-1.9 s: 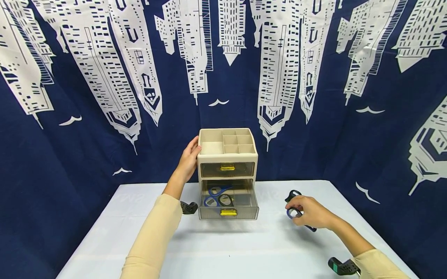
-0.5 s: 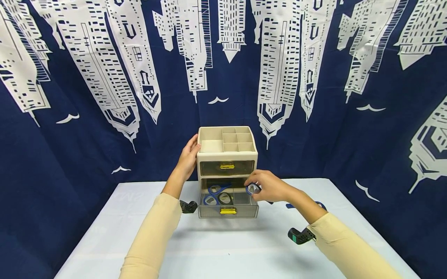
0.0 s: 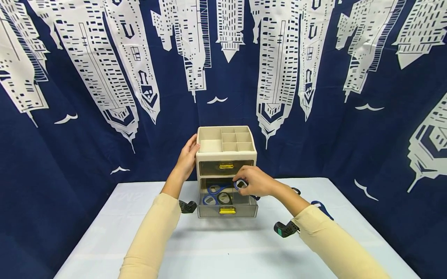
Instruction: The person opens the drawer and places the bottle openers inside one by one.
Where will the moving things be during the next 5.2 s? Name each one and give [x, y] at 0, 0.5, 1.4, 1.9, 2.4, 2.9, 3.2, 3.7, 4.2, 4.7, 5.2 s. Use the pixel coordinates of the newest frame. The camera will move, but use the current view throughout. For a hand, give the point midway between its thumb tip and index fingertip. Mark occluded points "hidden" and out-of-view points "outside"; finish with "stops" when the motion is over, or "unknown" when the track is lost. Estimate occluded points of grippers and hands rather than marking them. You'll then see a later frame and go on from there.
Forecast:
blue bottle opener: [247, 189] [240, 187] [239, 197] stops
right hand: [242, 186] [235, 184] [236, 181] [236, 183] [239, 200] [233, 219] [232, 215] [232, 209] [232, 208] [233, 205] [232, 203]

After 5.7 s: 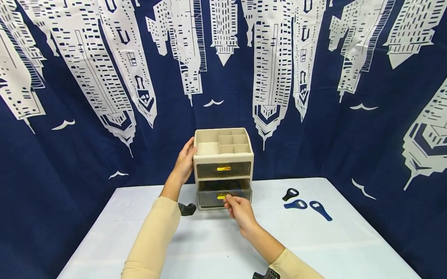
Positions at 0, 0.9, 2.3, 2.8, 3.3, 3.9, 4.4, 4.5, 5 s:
translucent middle drawer with yellow handle: [224, 195] [223, 188] stops
right hand: [229, 198] [229, 189] [230, 189] [229, 192] [227, 198] [228, 203] stops

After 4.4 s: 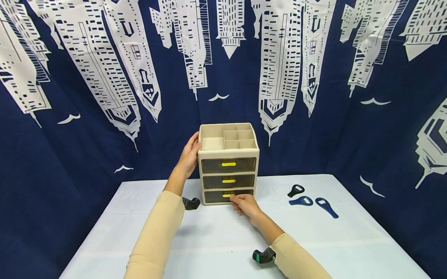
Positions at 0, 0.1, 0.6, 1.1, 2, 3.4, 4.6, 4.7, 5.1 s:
translucent bottom drawer with yellow handle: [228, 196] [228, 196] [228, 197] [229, 198] [229, 201] [230, 207] [230, 213] stops
right hand: [235, 199] [235, 198] [235, 198] [235, 200] [236, 206] [236, 216] [237, 226] [237, 226] [236, 232]

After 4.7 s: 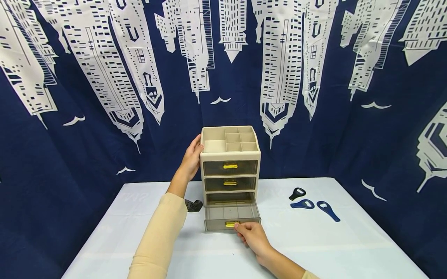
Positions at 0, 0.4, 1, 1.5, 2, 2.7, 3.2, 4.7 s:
right hand: [238, 228] [237, 234] [233, 219] [236, 206] [245, 192] [268, 174] [282, 165] [325, 181]

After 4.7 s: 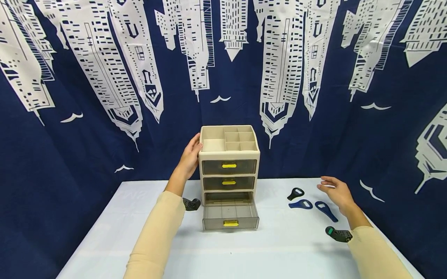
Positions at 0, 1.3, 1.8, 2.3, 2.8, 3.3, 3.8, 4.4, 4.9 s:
blue bottle opener: [326, 211] [324, 208] [324, 207] [325, 203] [311, 197] [295, 194] [286, 195] [275, 196] [250, 200]
right hand: [324, 181] [324, 204] [324, 203] [322, 198] [307, 192] [290, 188] [281, 191] [270, 192] [245, 197]

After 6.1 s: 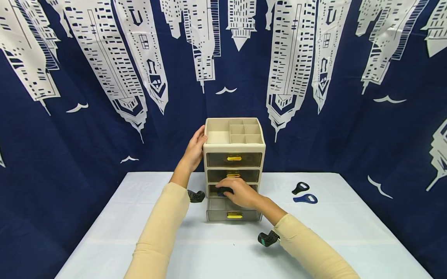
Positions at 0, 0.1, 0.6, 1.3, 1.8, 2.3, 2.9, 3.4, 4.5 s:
right hand: [224, 191] [225, 190] [231, 188] [243, 187] [253, 187] [272, 185] [295, 186] [310, 196] [311, 200]

